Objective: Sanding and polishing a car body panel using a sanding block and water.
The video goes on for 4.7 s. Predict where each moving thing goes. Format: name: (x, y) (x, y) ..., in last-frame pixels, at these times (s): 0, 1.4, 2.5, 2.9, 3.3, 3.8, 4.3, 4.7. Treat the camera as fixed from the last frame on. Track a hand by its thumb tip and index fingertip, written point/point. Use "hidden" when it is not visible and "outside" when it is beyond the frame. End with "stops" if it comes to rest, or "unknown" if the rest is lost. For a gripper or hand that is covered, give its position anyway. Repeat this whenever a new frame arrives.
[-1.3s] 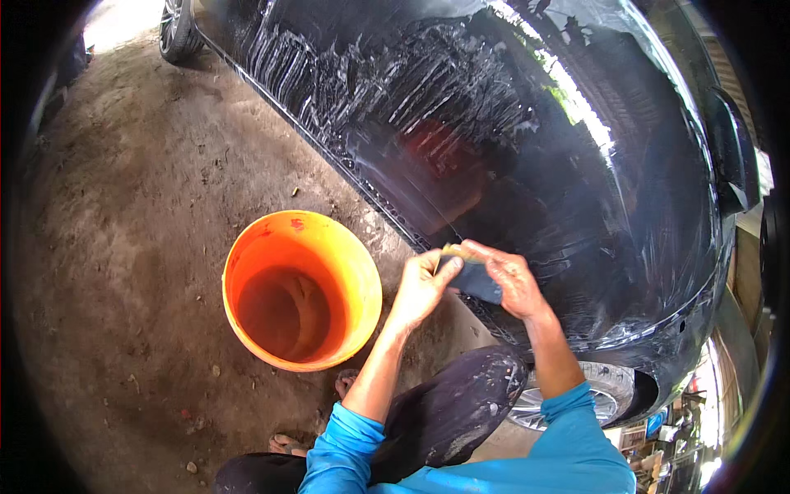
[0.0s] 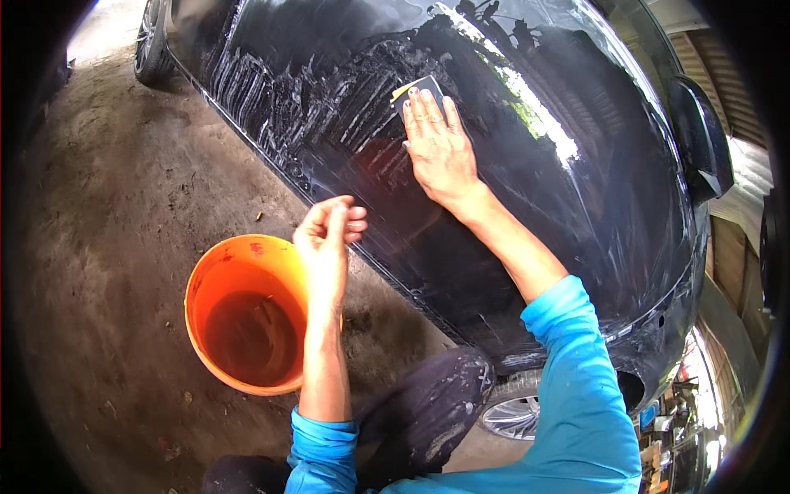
sanding block wrapped in dark, yellow-backed sandpaper: (420, 104) (398, 84) (454, 149) (403, 54) (436, 114) (354, 236) (297, 249) (287, 237)
left hand: (332, 204)/(343, 200) (293, 211)/(305, 206) (252, 221)/(264, 215) (243, 213)/(256, 208) (264, 217)/(275, 212) (331, 240)/(321, 228) (281, 248)/(272, 240) (259, 248)/(252, 236)
right hand: (420, 150)/(417, 113) (406, 102)/(397, 75) (421, 184)/(438, 140) (376, 95)/(394, 57) (396, 142)/(406, 102) (368, 231)/(361, 197) (322, 246)/(314, 215) (310, 250)/(299, 225)

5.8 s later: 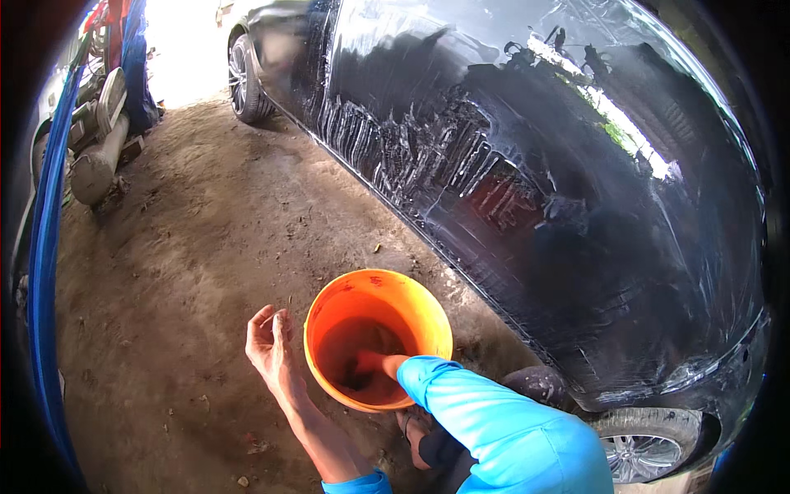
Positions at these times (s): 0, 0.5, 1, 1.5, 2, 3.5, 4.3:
sanding block wrapped in dark, yellow-backed sandpaper: (447, 253) (528, 184) (551, 99) (553, 112) (575, 130) (496, 122) (613, 238)
left hand: (277, 314)/(271, 309) (294, 282)/(293, 275) (328, 263)/(327, 256) (362, 261)/(361, 252) (356, 264)/(357, 255) (357, 266)/(358, 258) (346, 268)/(347, 260)
right hand: (353, 377)/(343, 369) (546, 235)/(515, 195) (536, 146)/(529, 105) (538, 149)/(531, 110) (556, 166)/(551, 125) (497, 172)/(489, 135) (573, 248)/(590, 205)

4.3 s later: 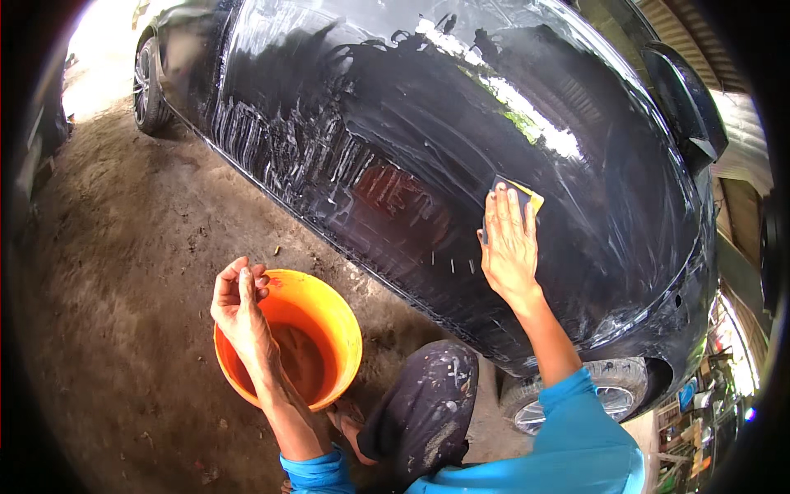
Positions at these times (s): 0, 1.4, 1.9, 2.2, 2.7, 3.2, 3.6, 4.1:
sanding block wrapped in dark, yellow-backed sandpaper: (512, 207) (301, 214) (277, 294) (230, 299) (213, 261) (366, 196) (468, 222) (499, 257)
left hand: (246, 267)/(247, 258) (279, 279)/(248, 259) (244, 286)/(248, 275) (204, 299)/(204, 284) (178, 270)/(182, 243) (356, 196)/(337, 156) (479, 242)/(469, 187) (481, 290)/(515, 271)
right hand: (472, 222)/(485, 179) (301, 206)/(298, 194) (271, 290)/(274, 286) (260, 301)/(255, 329) (259, 313)/(259, 324) (591, 280)/(596, 248) (525, 324)/(543, 305) (478, 388)/(475, 375)

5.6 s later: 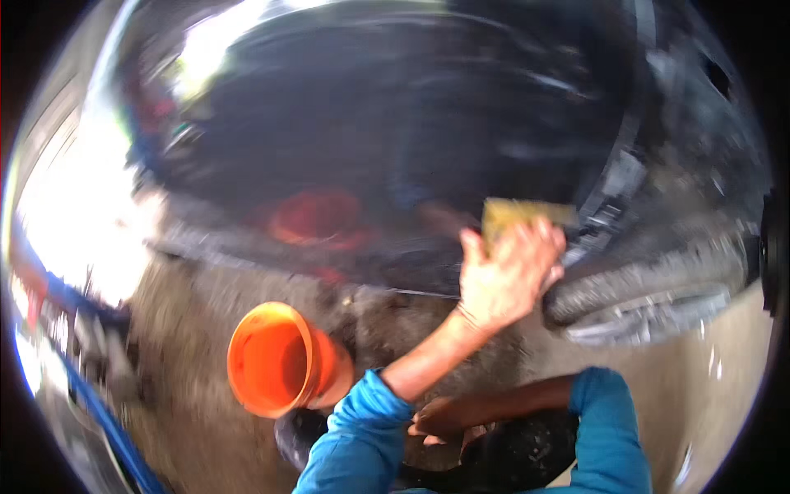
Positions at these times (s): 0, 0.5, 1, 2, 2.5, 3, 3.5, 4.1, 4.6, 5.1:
sanding block wrapped in dark, yellow-backed sandpaper: (526, 230) (459, 242) (543, 237) (476, 270) (457, 302) (438, 165) (500, 197) (425, 270) (419, 239) (352, 177)
left hand: (555, 268)/(541, 220) (497, 288)/(495, 246) (536, 277)/(556, 246) (518, 286)/(509, 248) (461, 324)/(476, 297) (498, 234)/(477, 168) (553, 252)/(536, 201) (475, 280)/(455, 246) (487, 259)/(451, 213) (456, 222)/(379, 178)
right hand: (433, 447)/(423, 438) (434, 442)/(420, 427) (418, 447)/(409, 434) (413, 436)/(407, 426) (416, 441)/(410, 429) (410, 444)/(397, 431) (413, 438)/(402, 429) (423, 439)/(414, 432) (423, 438)/(415, 432) (432, 443)/(422, 434)

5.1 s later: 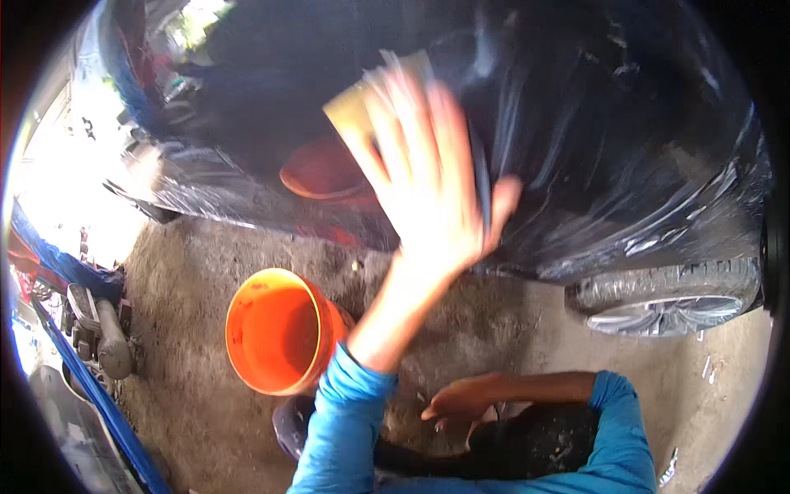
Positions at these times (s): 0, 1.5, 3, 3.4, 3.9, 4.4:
sanding block wrapped in dark, yellow-backed sandpaper: (395, 117) (306, 122) (270, 117) (260, 26) (264, 166) (292, 150)
left hand: (512, 186)/(434, 121) (421, 182)/(300, 128) (370, 137)/(280, 91) (373, 69)/outside (339, 159)/(251, 129) (307, 152)/(242, 122)
right hand: (444, 426)/(431, 415) (437, 417)/(429, 407) (417, 407)/(395, 391) (410, 403)/(393, 390) (411, 400)/(392, 388) (410, 399)/(392, 384)

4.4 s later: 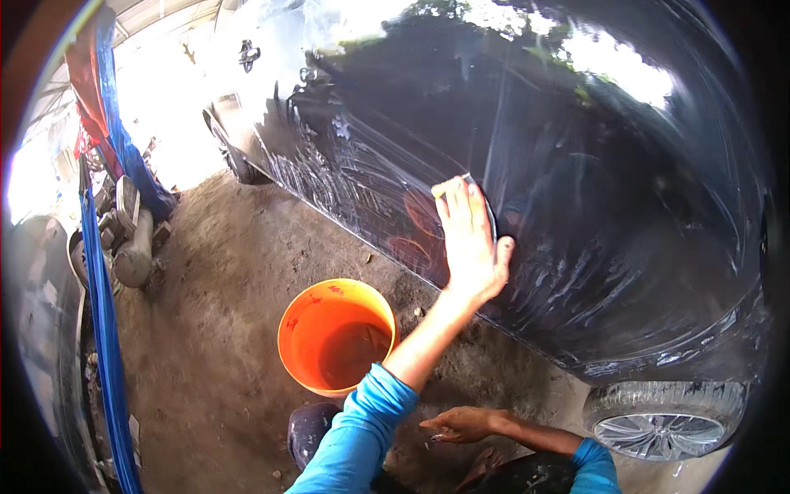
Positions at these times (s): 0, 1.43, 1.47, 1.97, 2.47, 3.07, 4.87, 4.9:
sanding block wrapped in dark, yellow-backed sandpaper: (464, 206) (337, 193) (314, 188) (322, 201) (328, 219) (335, 242) (315, 202) (324, 203)
left hand: (471, 213)/(437, 162) (338, 184)/(320, 180) (323, 180)/(310, 178) (320, 199)/(311, 195) (325, 347)/(327, 335) (327, 243)/(327, 232) (334, 196)/(314, 202) (346, 199)/(323, 204)
right hand: (434, 441)/(420, 424) (428, 422)/(416, 409) (426, 417)/(416, 404) (386, 319)/(389, 312) (362, 311)/(371, 309) (391, 318)/(395, 314) (406, 341)/(421, 334) (408, 339)/(423, 332)

